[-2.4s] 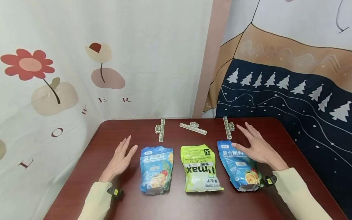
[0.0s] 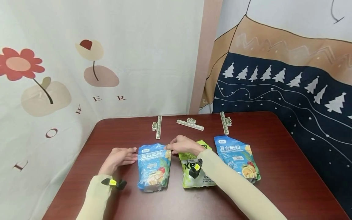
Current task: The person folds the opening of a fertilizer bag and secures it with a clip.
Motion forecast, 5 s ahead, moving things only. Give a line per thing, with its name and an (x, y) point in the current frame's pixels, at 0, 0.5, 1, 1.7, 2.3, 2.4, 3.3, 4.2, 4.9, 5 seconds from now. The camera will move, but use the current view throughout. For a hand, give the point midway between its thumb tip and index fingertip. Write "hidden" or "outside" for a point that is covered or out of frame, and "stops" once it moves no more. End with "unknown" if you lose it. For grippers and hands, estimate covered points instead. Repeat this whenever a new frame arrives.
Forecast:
blue fertilizer bag: (154, 168) (154, 168) (154, 167) (153, 166) (154, 163) (154, 162) (154, 153) stops
left hand: (131, 151) (133, 156) (134, 156) (134, 155) (134, 148) (134, 147) (129, 139) stops
right hand: (162, 147) (164, 147) (166, 150) (163, 149) (162, 143) (162, 143) (162, 137) (164, 142) stops

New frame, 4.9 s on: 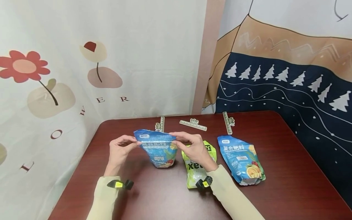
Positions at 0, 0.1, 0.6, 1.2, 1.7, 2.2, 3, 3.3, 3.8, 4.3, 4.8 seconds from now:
left hand: (133, 142) (133, 141) (135, 142) (137, 146) (138, 145) (145, 145) (153, 145) (152, 147) (150, 146) (149, 146) (146, 147)
right hand: (167, 140) (166, 141) (165, 142) (166, 144) (166, 144) (161, 145) (156, 145) (155, 146) (156, 146) (157, 146) (161, 146)

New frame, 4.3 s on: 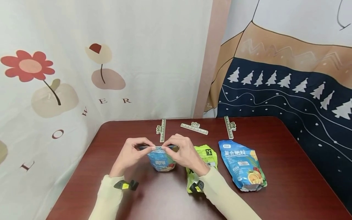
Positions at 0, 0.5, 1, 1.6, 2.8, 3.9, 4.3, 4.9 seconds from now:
left hand: (150, 148) (146, 149) (146, 149) (141, 149) (138, 149) (147, 126) (151, 122) (155, 125)
right hand: (157, 148) (161, 148) (161, 148) (165, 147) (169, 147) stops

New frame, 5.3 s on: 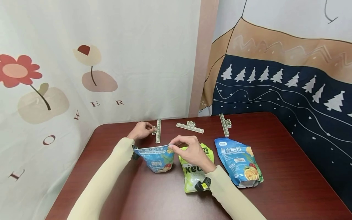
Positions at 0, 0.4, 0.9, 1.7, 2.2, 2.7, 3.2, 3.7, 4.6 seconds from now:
wide white bag clip: (158, 131) (158, 131) (156, 132) (154, 132) (154, 130) (153, 130) (150, 127) (148, 124) (151, 125)
left hand: (149, 128) (151, 129) (150, 128) (150, 128) (148, 126) (145, 126) (141, 123) (139, 119) (138, 122)

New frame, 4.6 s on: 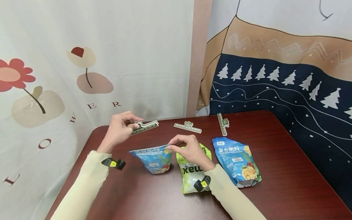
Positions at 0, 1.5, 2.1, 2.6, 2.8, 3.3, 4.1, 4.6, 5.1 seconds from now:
wide white bag clip: (145, 127) (152, 144) (153, 146) (154, 147) (155, 147) (155, 148) (151, 148) stops
left hand: (134, 124) (141, 140) (142, 143) (144, 144) (145, 145) (145, 146) (146, 148) (131, 153) (130, 153)

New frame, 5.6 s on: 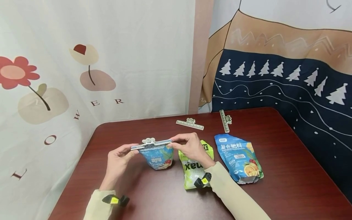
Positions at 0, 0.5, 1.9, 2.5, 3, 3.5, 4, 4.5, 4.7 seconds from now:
blue fertilizer bag: (157, 157) (157, 158) (150, 163) (149, 164) (149, 164) (152, 165) stops
left hand: (132, 148) (132, 145) (133, 146) (132, 151) (132, 152) (131, 137) (145, 131) (160, 135) (166, 141)
right hand: (163, 144) (163, 143) (159, 144) (159, 147) (161, 148) (162, 136) (176, 126) (198, 130) (202, 136)

